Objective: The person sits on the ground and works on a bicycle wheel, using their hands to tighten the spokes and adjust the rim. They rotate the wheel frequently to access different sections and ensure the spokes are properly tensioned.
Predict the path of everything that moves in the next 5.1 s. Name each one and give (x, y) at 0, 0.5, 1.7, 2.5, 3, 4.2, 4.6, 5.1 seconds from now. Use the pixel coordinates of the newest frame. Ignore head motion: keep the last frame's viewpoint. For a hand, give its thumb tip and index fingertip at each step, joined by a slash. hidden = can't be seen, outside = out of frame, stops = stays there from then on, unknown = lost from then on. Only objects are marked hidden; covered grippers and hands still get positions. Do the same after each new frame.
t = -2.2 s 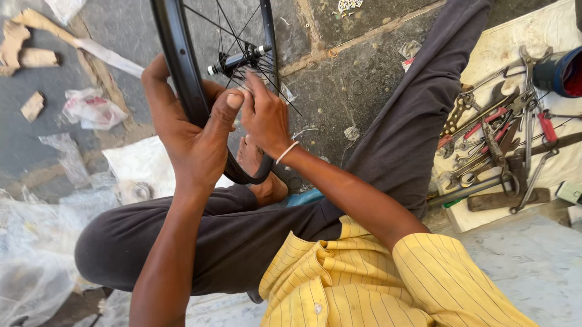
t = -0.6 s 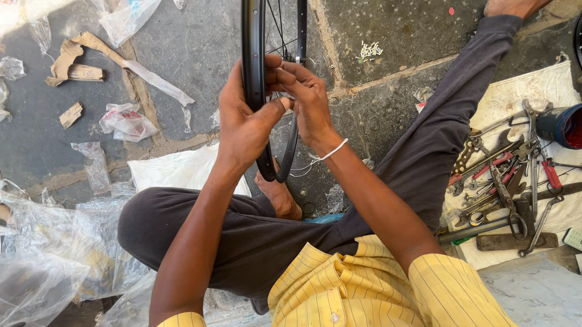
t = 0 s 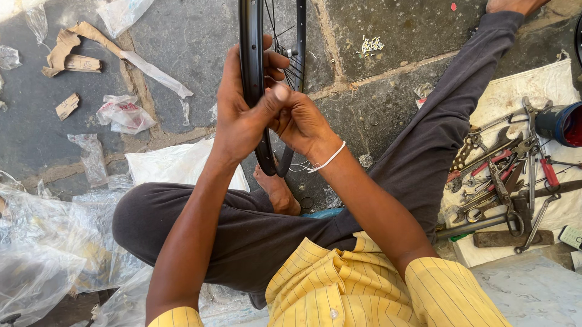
black bicycle wheel with partly laced spokes: (271, 62) (270, 62) (275, 73) (253, 49) (249, 48) (248, 52) (247, 44) (251, 34)
left hand: (287, 91)/(264, 41) (273, 78)/(265, 57) (282, 80)/(268, 62) (269, 82)/(257, 77) (267, 81)/(255, 75) (266, 84)/(253, 76) (267, 83)/(255, 73) (269, 67)/(259, 59)
right hand: (275, 93)/(268, 90) (274, 86)/(264, 89) (327, 88)/(321, 96) (363, 68)/(359, 62) (361, 59)/(364, 58) (364, 28)/(361, 28) (360, 28)/(356, 17) (343, 35)/(345, 37)

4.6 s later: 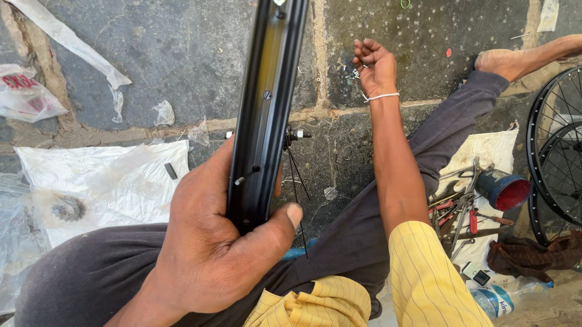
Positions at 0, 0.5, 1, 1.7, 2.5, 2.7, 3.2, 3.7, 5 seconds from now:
black bicycle wheel with partly laced spokes: (264, 127) (280, 120) (320, 161) (308, 171) (299, 160) (297, 163) (314, 174) (329, 148) (320, 178)
left hand: (288, 211)/(269, 187) (301, 192)/(284, 167) (359, 192)/(347, 140) (385, 192)/(387, 135) (386, 187)/(394, 127) (394, 185)/(381, 152) (380, 230)/(361, 126) (384, 183)/(389, 115) (400, 221)/(410, 153)
right hand: (365, 56)/(366, 42) (343, 55)/(344, 57) (410, 135)/(421, 141) (413, 175)/(496, 162) (400, 177)/(461, 148) (396, 203)/(440, 176) (426, 97)/(474, 86) (382, 161)/(378, 151) (502, 282)/outside

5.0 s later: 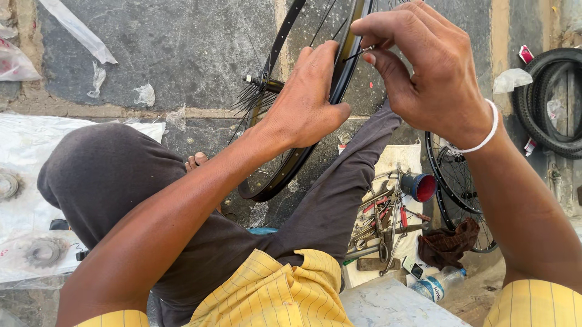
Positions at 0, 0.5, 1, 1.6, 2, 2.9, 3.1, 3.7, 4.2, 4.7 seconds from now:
black bicycle wheel with partly laced spokes: (291, 89) (287, 88) (286, 85) (282, 86) (284, 87) (296, 89) (298, 71) (254, 62) (297, 66) (299, 73)
left hand: (339, 106)/(337, 60) (335, 104)/(335, 67) (339, 108)/(339, 67) (332, 109)/(335, 73) (335, 111)/(334, 72) (310, 109)/(313, 62) (303, 101)/(277, 68) (294, 96)/(267, 79) (303, 97)/(287, 76) (312, 115)/(292, 88)
right hand: (377, 50)/(370, 35) (340, 54)/(371, 43) (354, 57)/(380, 56) (345, 72)/(377, 56) (358, 55)/(391, 60) (269, 125)/(269, 119) (271, 118)/(263, 108) (246, 81)/(251, 91) (281, 100)/(273, 91) (275, 93)/(264, 90)

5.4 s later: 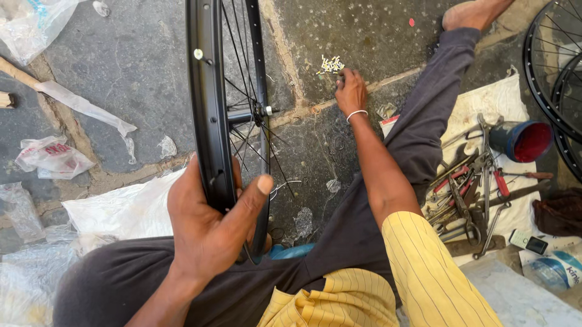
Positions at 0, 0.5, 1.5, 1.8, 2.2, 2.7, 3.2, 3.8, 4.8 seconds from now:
black bicycle wheel with partly laced spokes: (232, 114) (241, 115) (248, 141) (245, 142) (244, 144) (245, 141) (244, 154) (232, 105) (258, 158)
left hand: (265, 180)/(236, 191) (285, 168)/(262, 148) (309, 158)/(295, 137) (311, 156)/(296, 138) (315, 160)/(297, 134) (316, 158)/(299, 137) (300, 185)/(256, 130) (267, 185)/(243, 164) (322, 207)/(295, 154)
right hand: (340, 82)/(342, 76) (327, 51)/(327, 45) (290, 180)/(292, 154) (285, 159)/(310, 147) (279, 167)/(315, 153) (285, 145)/(326, 139) (359, 7)/(362, 33) (330, 87)/(327, 79) (306, 181)/(296, 161)

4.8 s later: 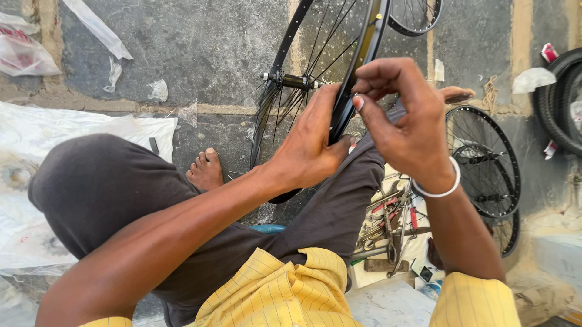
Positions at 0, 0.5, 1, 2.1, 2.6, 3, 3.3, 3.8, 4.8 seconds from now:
black bicycle wheel with partly laced spokes: (309, 84) (299, 85) (302, 86) (287, 97) (291, 94) (287, 92) (291, 92) (298, 90) (290, 67)
left hand: (346, 139)/(344, 85) (349, 136)/(349, 80) (342, 134)/(350, 80) (228, 158)/(216, 120) (223, 153)/(209, 116) (222, 154)/(208, 115) (227, 152)/(213, 114) (240, 136)/(225, 98) (297, 100)/(278, 68)
right hand: (358, 99)/(366, 73) (352, 94)/(358, 68) (349, 97)/(359, 93) (227, 158)/(199, 129) (233, 156)/(213, 132) (226, 161)/(209, 140) (236, 158)/(214, 138) (226, 147)/(235, 130) (217, 101)/(207, 71)

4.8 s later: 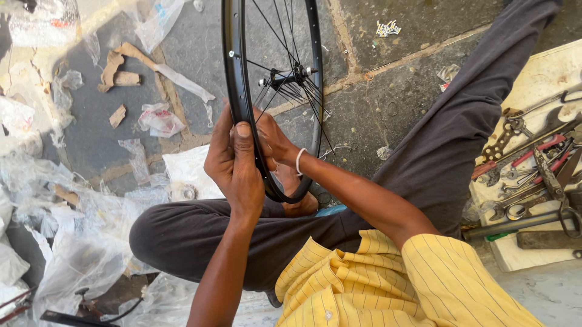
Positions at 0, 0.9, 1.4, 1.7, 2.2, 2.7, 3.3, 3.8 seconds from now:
black bicycle wheel with partly laced spokes: (276, 79) (264, 71) (260, 68) (263, 72) (250, 70) (252, 72) (242, 95) (248, 97)
left hand: (243, 128)/(237, 101) (281, 124)/(258, 110) (281, 125)/(260, 104) (288, 124)/(265, 103) (283, 141)/(259, 135) (295, 127)/(271, 117) (298, 127)/(275, 114) (295, 127)/(277, 111)
right hand: (241, 128)/(233, 106) (284, 91)/(291, 92) (291, 101)/(294, 94) (297, 94)/(297, 76) (374, 63)/(381, 57) (341, 19)/(335, 18) (273, 119)/(255, 97) (273, 121)/(272, 112)

